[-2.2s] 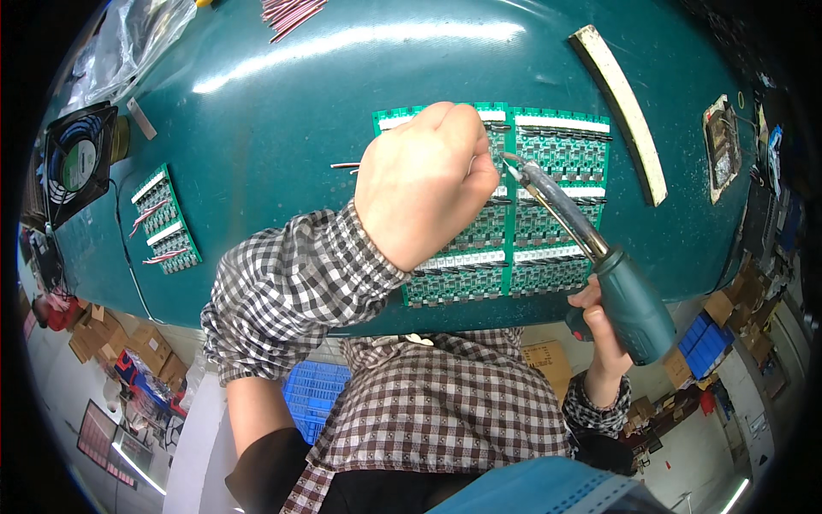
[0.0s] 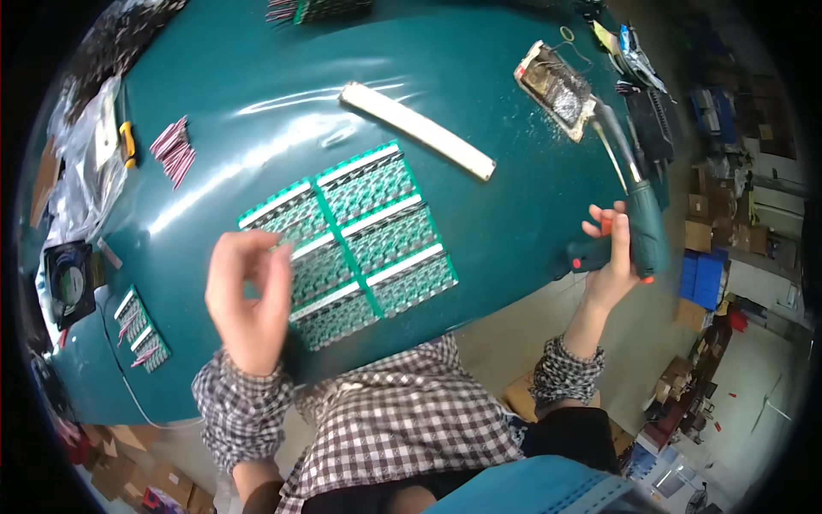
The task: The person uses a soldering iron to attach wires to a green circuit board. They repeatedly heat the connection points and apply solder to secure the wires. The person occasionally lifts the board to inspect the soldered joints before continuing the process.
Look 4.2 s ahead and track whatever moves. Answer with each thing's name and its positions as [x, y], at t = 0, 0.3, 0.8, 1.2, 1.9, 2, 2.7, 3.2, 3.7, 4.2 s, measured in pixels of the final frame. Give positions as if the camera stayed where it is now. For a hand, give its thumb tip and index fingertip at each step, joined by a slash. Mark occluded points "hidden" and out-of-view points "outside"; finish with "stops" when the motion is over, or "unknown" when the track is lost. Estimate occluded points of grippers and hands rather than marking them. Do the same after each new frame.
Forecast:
green soldering gun: [638, 199] [539, 226] [480, 236] [488, 228] [517, 203] [519, 203] [524, 206] [542, 209] [540, 214] [536, 214]
short red and white wire: hidden hidden hidden hidden hidden [188, 175] [223, 185] [245, 174] [281, 204] [317, 235]
left hand: [280, 251]/[270, 243] [348, 243]/[349, 221] [304, 216]/[325, 210] [290, 218]/[312, 203] [194, 176]/[186, 180] [191, 177]/[184, 180] [219, 190]/[209, 189] [240, 182]/[230, 177] [272, 197]/[274, 182] [312, 265]/[318, 243]
right hand: [615, 219]/[615, 207] [547, 264]/[512, 245] [494, 279]/[461, 264] [501, 272]/[471, 256] [532, 240]/[501, 229] [533, 238]/[502, 228] [534, 242]/[506, 231] [549, 245]/[521, 230] stops

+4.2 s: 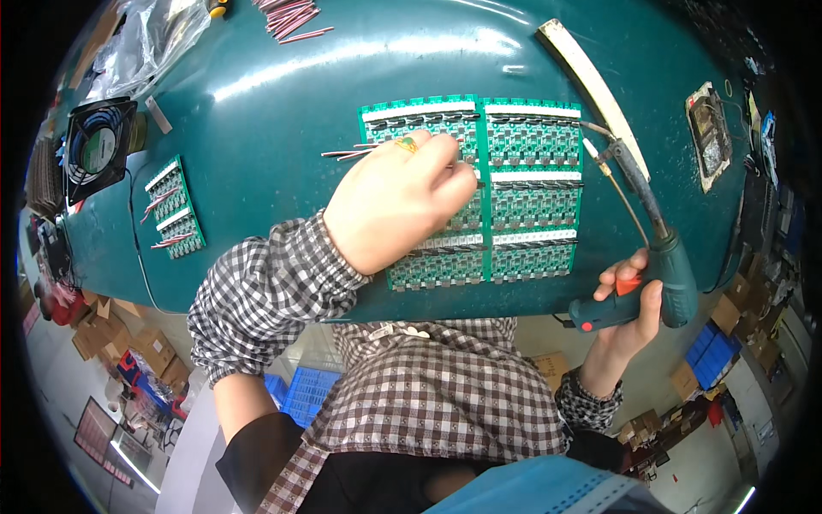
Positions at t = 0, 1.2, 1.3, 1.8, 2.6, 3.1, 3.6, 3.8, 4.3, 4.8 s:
green soldering gun: [663, 249] [659, 256] [656, 254] [651, 255] [638, 254] [626, 247] [618, 245] stops
short red and white wire: [457, 163] [440, 138] [461, 145] [473, 149] stops
left hand: [437, 193]/[456, 173] [447, 135]/[449, 126] [457, 141]/[459, 134] [474, 144]/[470, 139] stops
right hand: [660, 283]/[637, 256] [651, 300]/[635, 255] [647, 299]/[631, 254] [639, 299]/[625, 255] [625, 295]/[618, 254] [608, 289]/[606, 254] [598, 287]/[602, 251] [594, 286]/[599, 249] unknown

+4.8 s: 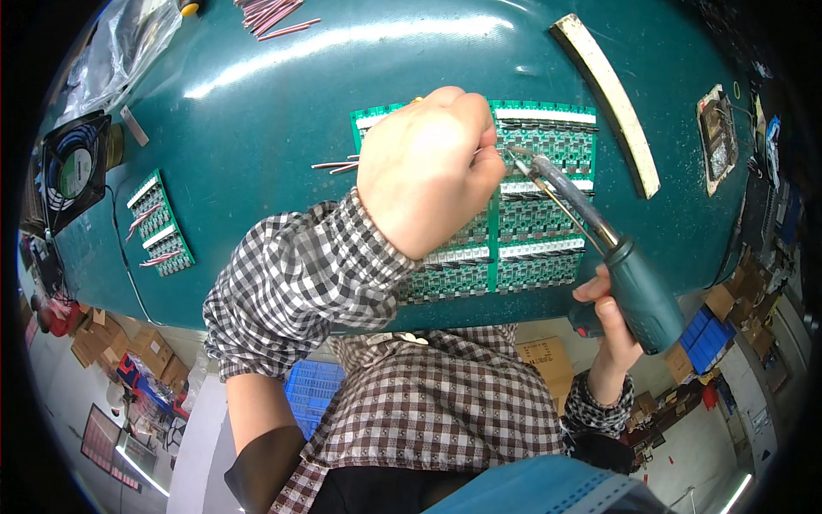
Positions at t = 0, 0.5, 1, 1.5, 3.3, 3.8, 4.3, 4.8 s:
green soldering gun: [622, 256] [621, 254] [619, 252] [625, 254] [617, 253] [617, 253] [624, 257] [741, 323]
short red and white wire: [478, 152] [477, 152] [477, 152] hidden hidden hidden [482, 153] [461, 158]
right hand: [596, 299]/[602, 261] [598, 300]/[604, 263] [595, 297]/[601, 261] [601, 298]/[609, 262] [595, 297]/[601, 263] [595, 297]/[602, 264] [603, 299]/[607, 265] [720, 348]/[721, 313]

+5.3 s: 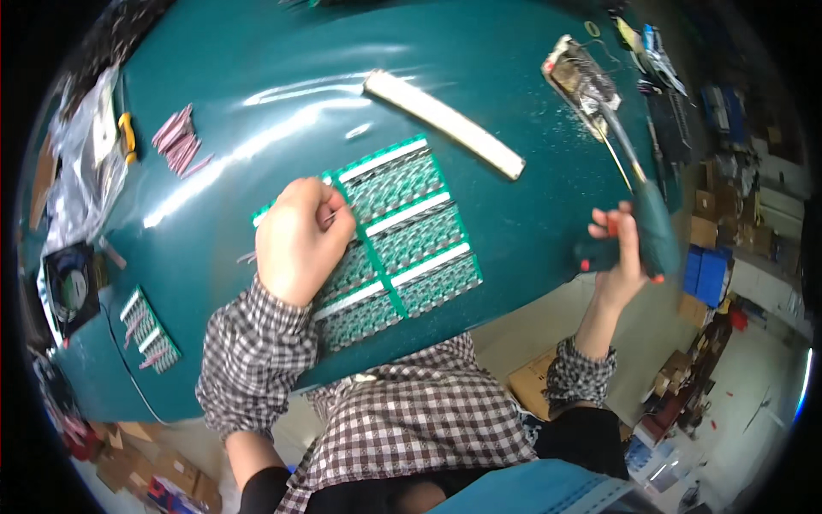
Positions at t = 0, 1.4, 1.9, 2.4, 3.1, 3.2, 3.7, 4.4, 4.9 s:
green soldering gun: [645, 199] [556, 249] [510, 242] [504, 242] [513, 243] [514, 245] [505, 246] [513, 252] [519, 242]
short red and white wire: [327, 218] [338, 210] [349, 207] stops
right hand: [623, 201]/[620, 187] [546, 293]/[538, 262] [501, 287]/[498, 258] [495, 287]/[494, 255] [499, 287]/[501, 252] [499, 289]/[504, 251] [490, 292]/[502, 249] [491, 304]/[505, 265] [506, 289]/[507, 255]

